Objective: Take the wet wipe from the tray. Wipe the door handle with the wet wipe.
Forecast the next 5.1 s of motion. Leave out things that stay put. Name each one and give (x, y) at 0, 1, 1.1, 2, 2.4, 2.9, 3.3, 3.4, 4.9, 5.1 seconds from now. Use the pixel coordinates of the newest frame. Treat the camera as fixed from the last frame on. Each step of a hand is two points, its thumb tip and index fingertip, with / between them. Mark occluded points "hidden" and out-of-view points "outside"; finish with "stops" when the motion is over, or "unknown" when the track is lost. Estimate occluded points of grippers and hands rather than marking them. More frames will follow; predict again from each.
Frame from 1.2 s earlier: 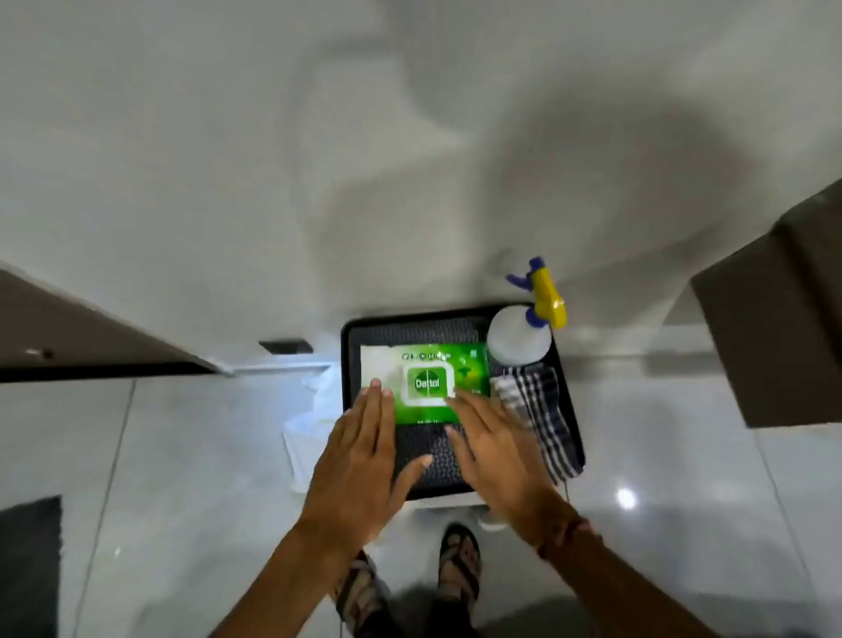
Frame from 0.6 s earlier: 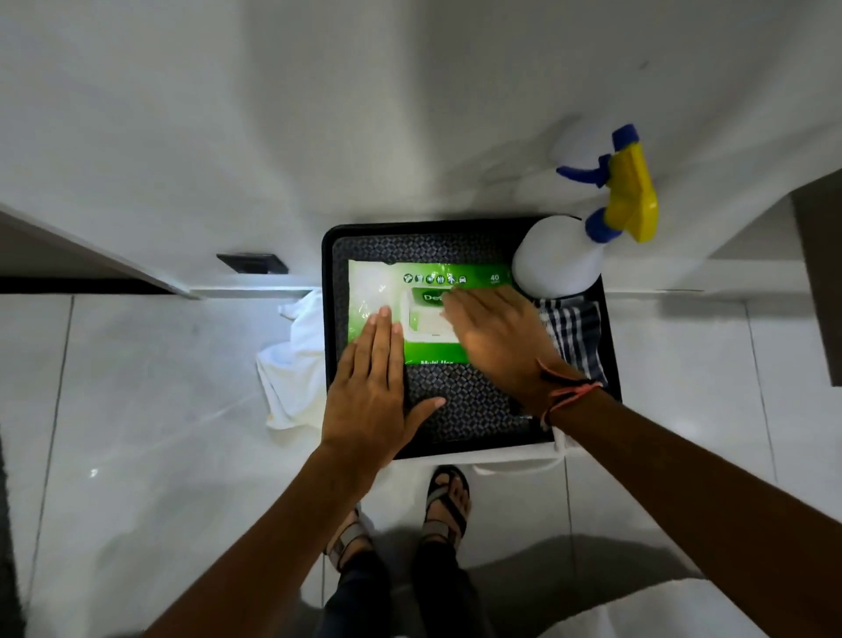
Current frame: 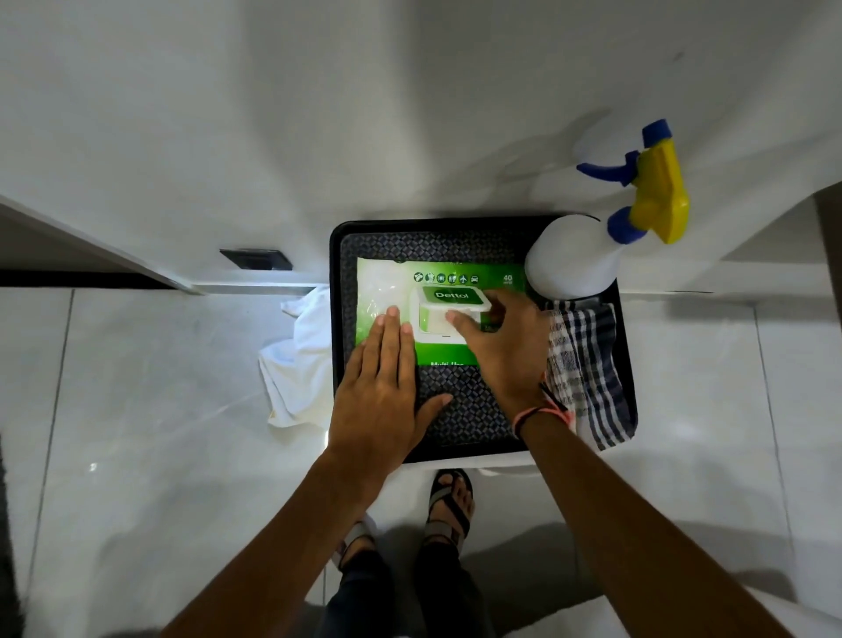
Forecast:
white wet wipe: hidden (444, 403) (435, 439) hidden hidden hidden hidden hidden hidden hidden
left hand: (450, 390)/(403, 321) (460, 402)/(458, 388) (441, 438)/(445, 431) unknown
right hand: (450, 310)/(476, 306) (449, 419)/(466, 395) (439, 450)/(458, 405) unknown

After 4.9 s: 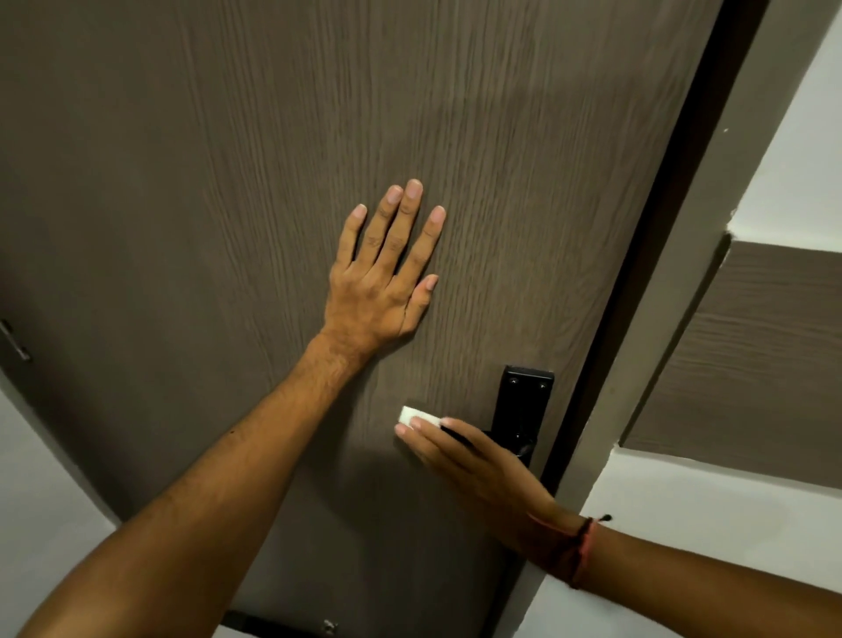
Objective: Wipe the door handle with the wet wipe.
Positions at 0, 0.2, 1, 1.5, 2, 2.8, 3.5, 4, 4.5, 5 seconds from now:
white wet wipe: (417, 417) (473, 439) (444, 418) (506, 429) (516, 452) (484, 429) (488, 454) (465, 447) (499, 442) (462, 533)
left hand: (426, 269)/(425, 205) (427, 266)/(426, 204) (408, 280)/(393, 221) (416, 308)/(398, 255) (419, 313)/(401, 259) (416, 310)/(401, 258) (419, 313)/(405, 259) (419, 311)/(407, 257) (410, 316)/(398, 260) (428, 447)/(445, 435)
right hand: (467, 460)/(409, 435) (511, 484)/(459, 456) (468, 464)/(441, 424) (470, 462)/(506, 428) (436, 483)/(512, 449) (476, 446)/(487, 428) (474, 473)/(469, 442) (475, 454)/(457, 440) (468, 468)/(491, 439) (473, 545)/(456, 517)

